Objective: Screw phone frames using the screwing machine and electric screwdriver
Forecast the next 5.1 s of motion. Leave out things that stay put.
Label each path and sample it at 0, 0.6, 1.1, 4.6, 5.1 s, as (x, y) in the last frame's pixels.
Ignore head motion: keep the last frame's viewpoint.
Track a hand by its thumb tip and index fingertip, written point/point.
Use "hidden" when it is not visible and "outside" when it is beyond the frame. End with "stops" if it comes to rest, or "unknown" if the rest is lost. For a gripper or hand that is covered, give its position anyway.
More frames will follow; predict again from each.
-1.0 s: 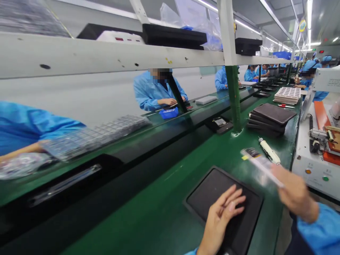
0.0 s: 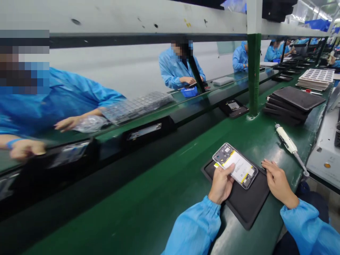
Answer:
phone frame with white battery label: (235, 165) (238, 167) (237, 166) hidden (263, 169)
right hand: (270, 172)/(259, 166) (269, 168)/(265, 161) (253, 166)/(252, 162) unknown

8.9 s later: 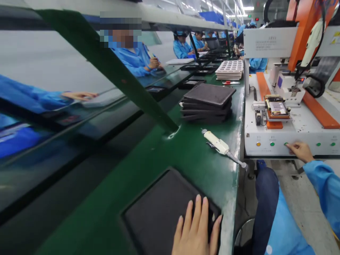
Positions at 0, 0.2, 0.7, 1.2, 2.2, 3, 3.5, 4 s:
left hand: (215, 225)/(206, 201) (218, 226)/(208, 199) (221, 220)/(213, 194) (217, 220)/(216, 193) (217, 218)/(214, 191) (208, 232)/(204, 203) unknown
right hand: (285, 145)/(289, 153) (285, 144)/(290, 152) (285, 144)/(289, 149) (271, 178)/(272, 170) (270, 177)/(270, 171) (268, 178)/(268, 171) (265, 179)/(264, 170) (266, 179)/(267, 170)

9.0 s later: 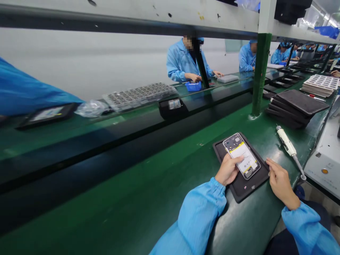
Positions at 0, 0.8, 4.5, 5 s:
phone frame with white battery label: (242, 155) (230, 161) stops
black foam tray: (242, 166) (232, 174) (233, 169) (233, 169)
white electric screwdriver: (286, 142) (286, 152) hidden (280, 149)
left hand: (248, 157)/(246, 150) (212, 147)/(213, 149) (222, 163)/(223, 141) (147, 130)/(153, 122)
right hand: (270, 169)/(263, 161) (286, 149)/(275, 146) unknown

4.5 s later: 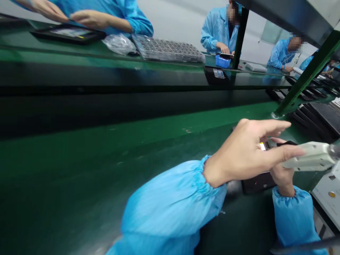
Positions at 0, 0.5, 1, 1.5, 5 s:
phone frame with white battery label: (263, 147) (263, 147) (261, 151) (275, 152) (274, 93)
black foam tray: (259, 170) (259, 170) (259, 170) (259, 170) (274, 95)
white electric screwdriver: hidden (300, 159) (294, 157) stops
left hand: (303, 155)/(295, 132) (259, 91)/(254, 85) (243, 89)/(233, 88) (244, 97)/(234, 95) (269, 107)/(267, 103)

